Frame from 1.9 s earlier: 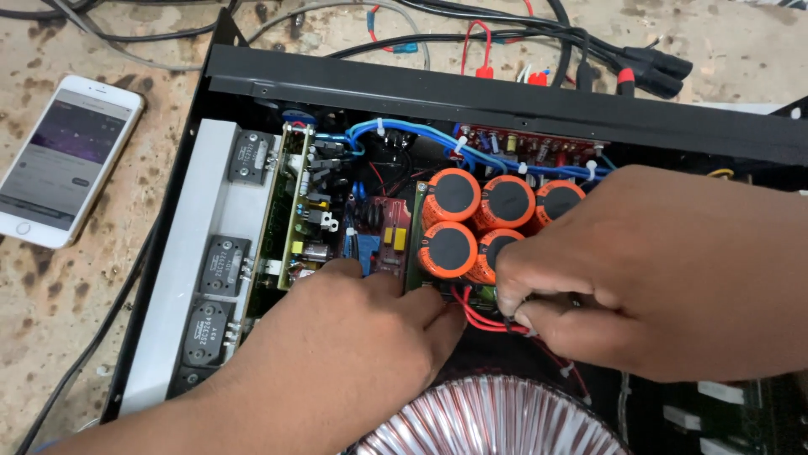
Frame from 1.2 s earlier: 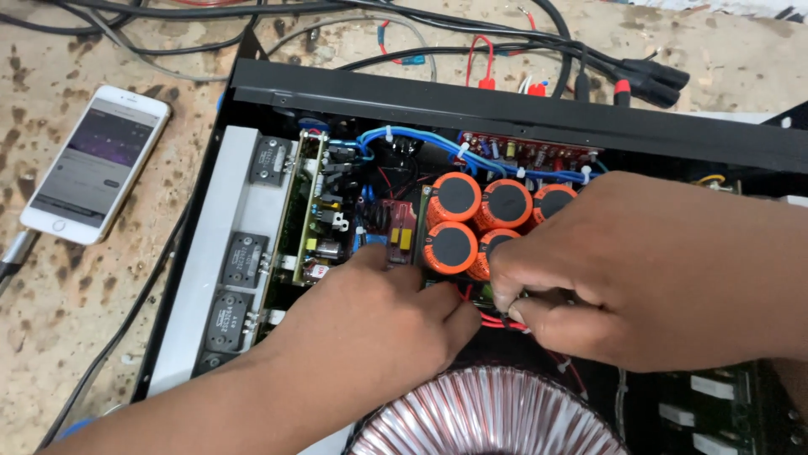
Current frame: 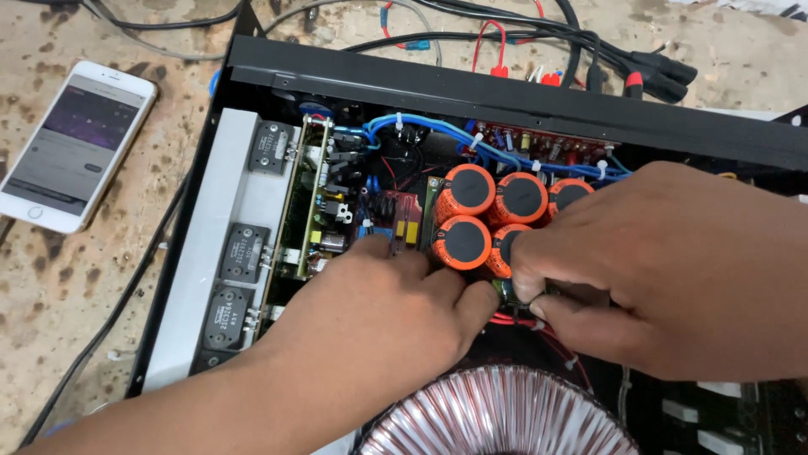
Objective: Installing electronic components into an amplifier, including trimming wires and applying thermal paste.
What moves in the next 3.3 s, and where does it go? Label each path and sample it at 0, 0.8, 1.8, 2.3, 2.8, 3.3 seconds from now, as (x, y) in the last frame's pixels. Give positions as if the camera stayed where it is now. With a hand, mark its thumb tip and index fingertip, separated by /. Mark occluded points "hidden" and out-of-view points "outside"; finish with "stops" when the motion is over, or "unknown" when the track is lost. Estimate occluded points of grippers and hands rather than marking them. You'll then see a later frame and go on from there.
left hand: (432, 314)/(448, 314) (439, 308)/(441, 315) (389, 270)/(393, 260) (419, 312)/(420, 315) (410, 299)/(423, 307) (425, 302)/(430, 312)
right hand: (552, 302)/(571, 311) (575, 298)/(594, 301) (522, 292)/(487, 284) (512, 292)/(484, 267) (516, 295)/(489, 260) (512, 294)/(487, 258)

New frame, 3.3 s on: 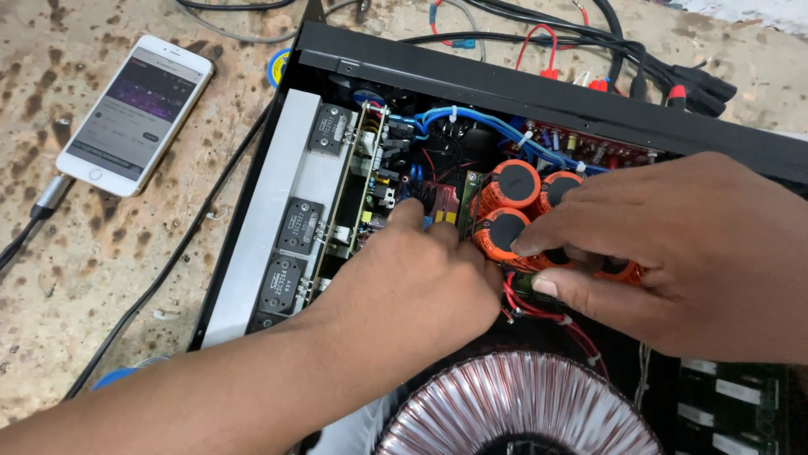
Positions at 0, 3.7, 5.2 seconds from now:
right hand: (549, 281)/(526, 246) (502, 317)/(466, 284) (470, 301)/(453, 295)

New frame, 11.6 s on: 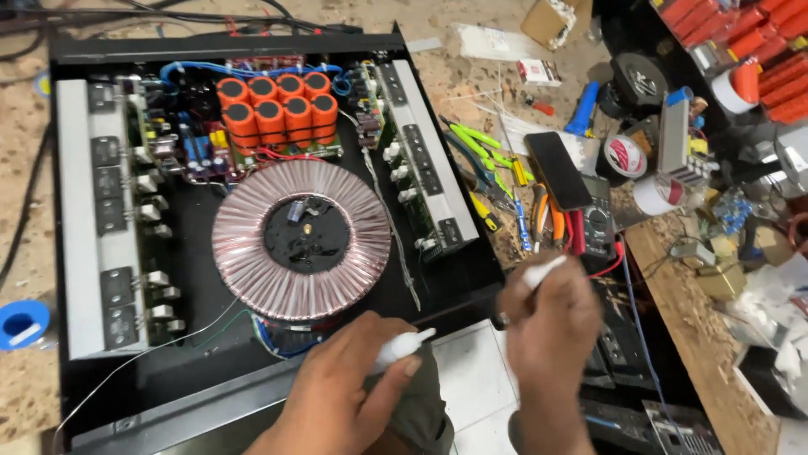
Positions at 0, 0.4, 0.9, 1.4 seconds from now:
small white glue bottle: (398, 348) (374, 323) (362, 319) (362, 320)
white glue bottle cap: (543, 270) (504, 238) (510, 232) (505, 238)
left hand: (410, 360)/(411, 329) (384, 329)/(400, 300) (374, 324)/(385, 298) (373, 326)/(385, 297)
right hand: (553, 263)/(535, 267) (504, 240)/(509, 233) (496, 247)/(507, 232) (516, 234)/(516, 224)

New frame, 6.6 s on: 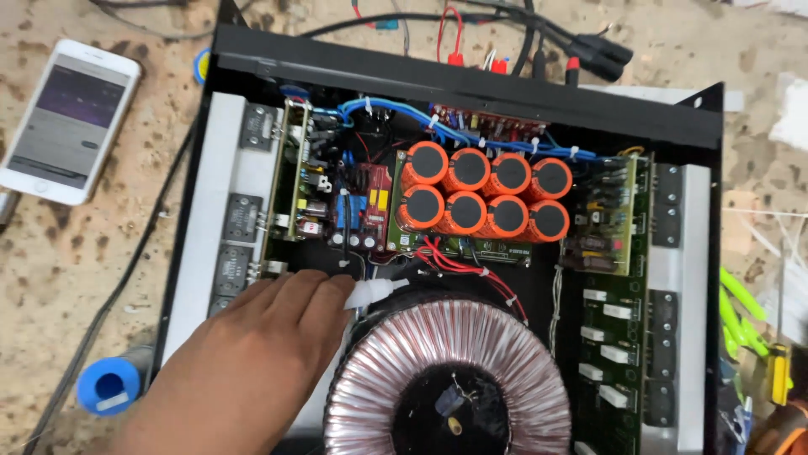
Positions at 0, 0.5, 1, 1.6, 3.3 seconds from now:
small white glue bottle: (370, 293) outside (26, 283) (48, 285) (107, 260)
small blue-gray block: (448, 402) (448, 402) (448, 402) (436, 391) (362, 262)
left hand: (319, 336)/(347, 292) outside (23, 297)/outside (58, 297)/(57, 310) outside

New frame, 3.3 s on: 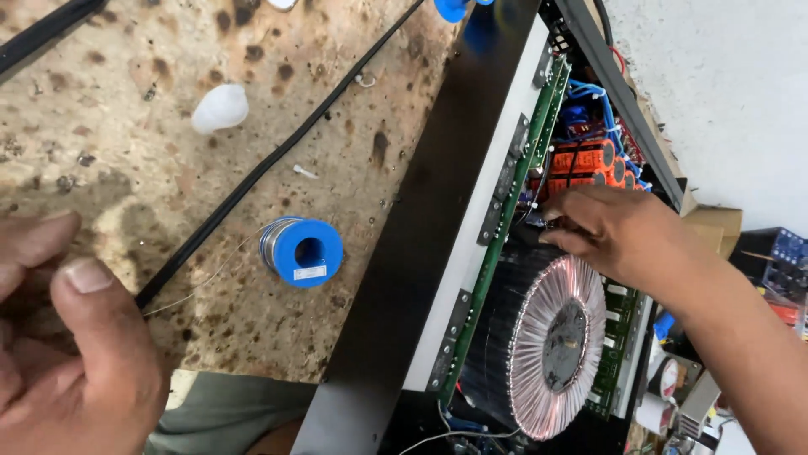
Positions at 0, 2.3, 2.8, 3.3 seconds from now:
right hand: (546, 247)/(553, 232) (534, 236)/(542, 227) (558, 234)/(533, 230) (555, 232)/(543, 229)

